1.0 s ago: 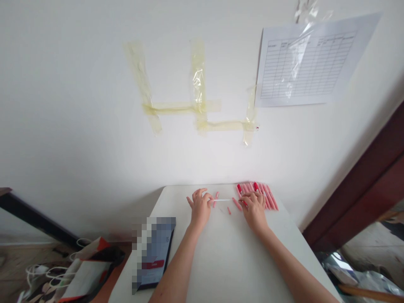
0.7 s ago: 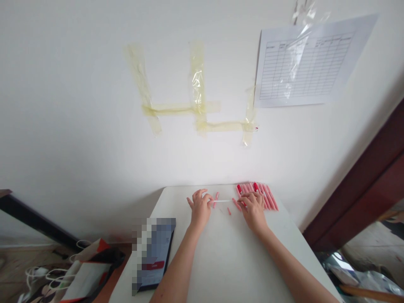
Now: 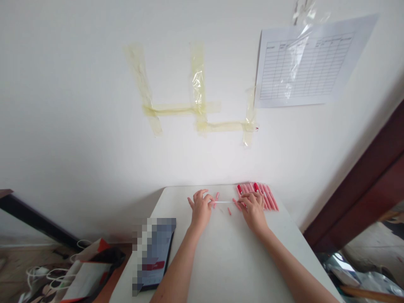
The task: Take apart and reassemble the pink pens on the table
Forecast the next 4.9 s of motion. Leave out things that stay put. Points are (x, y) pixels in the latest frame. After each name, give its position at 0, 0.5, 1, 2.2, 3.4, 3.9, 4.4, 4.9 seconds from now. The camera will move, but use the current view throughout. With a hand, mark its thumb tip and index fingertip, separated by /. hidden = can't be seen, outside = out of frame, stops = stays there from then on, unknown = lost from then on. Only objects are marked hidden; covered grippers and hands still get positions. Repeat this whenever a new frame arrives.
white pen refill: (225, 202) (225, 202) (222, 203) (217, 199) (220, 202) (224, 205) (227, 207) (232, 200)
left hand: (210, 203)/(213, 203) (210, 203)/(213, 203) (211, 204)/(214, 204) (208, 202)/(211, 202) (210, 203)/(213, 203) (216, 205)/(218, 205) (218, 205)/(219, 205) (218, 209)/(220, 201)

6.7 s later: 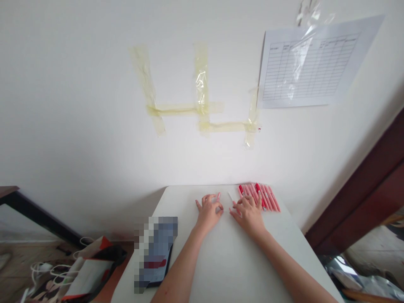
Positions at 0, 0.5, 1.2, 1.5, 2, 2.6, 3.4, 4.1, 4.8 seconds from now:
pink pen rear barrel: (218, 198) (218, 198) (218, 198) (218, 198) (218, 198) (218, 198) (220, 201) (223, 203) (226, 205)
small pink pen clicker: (230, 211) (229, 211) (230, 208) (229, 208) (229, 210) (229, 209) hidden hidden (234, 204)
left hand: (221, 213)/(222, 211) (221, 212)/(222, 211) (221, 209)/(222, 208) (221, 209)/(223, 208) (225, 210)/(226, 209) (225, 211)/(226, 208) (215, 206)/(215, 204) (214, 205)/(217, 202) (220, 210)/(223, 206)
right hand: (233, 210)/(233, 208) (232, 210)/(234, 212) (233, 209)/(234, 209) (233, 208)/(233, 209) (233, 208)/(232, 207) (233, 209)/(232, 208) (237, 206)/(238, 205) stops

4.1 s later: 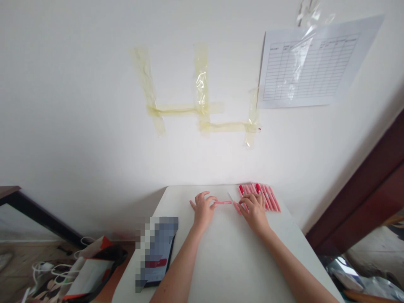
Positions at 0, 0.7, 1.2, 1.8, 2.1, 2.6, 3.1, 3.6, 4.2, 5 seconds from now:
white pen refill: (234, 201) (234, 201) (234, 201) (234, 201) (234, 201) (233, 199) (240, 195) (241, 197) (235, 200) hidden
pink pen front barrel: (237, 208) (237, 208) (237, 208) (237, 208) (237, 208) (239, 203) (248, 196) (248, 197) (240, 201) (239, 204)
right hand: (240, 204)/(240, 203) (239, 205)/(237, 203) (239, 204)/(234, 200) (237, 207)/(240, 204) (237, 209)/(240, 209) (241, 204)/(243, 204) (252, 197)/(251, 195) (252, 198)/(251, 196) (246, 201)/(245, 199) (246, 201)/(245, 204)

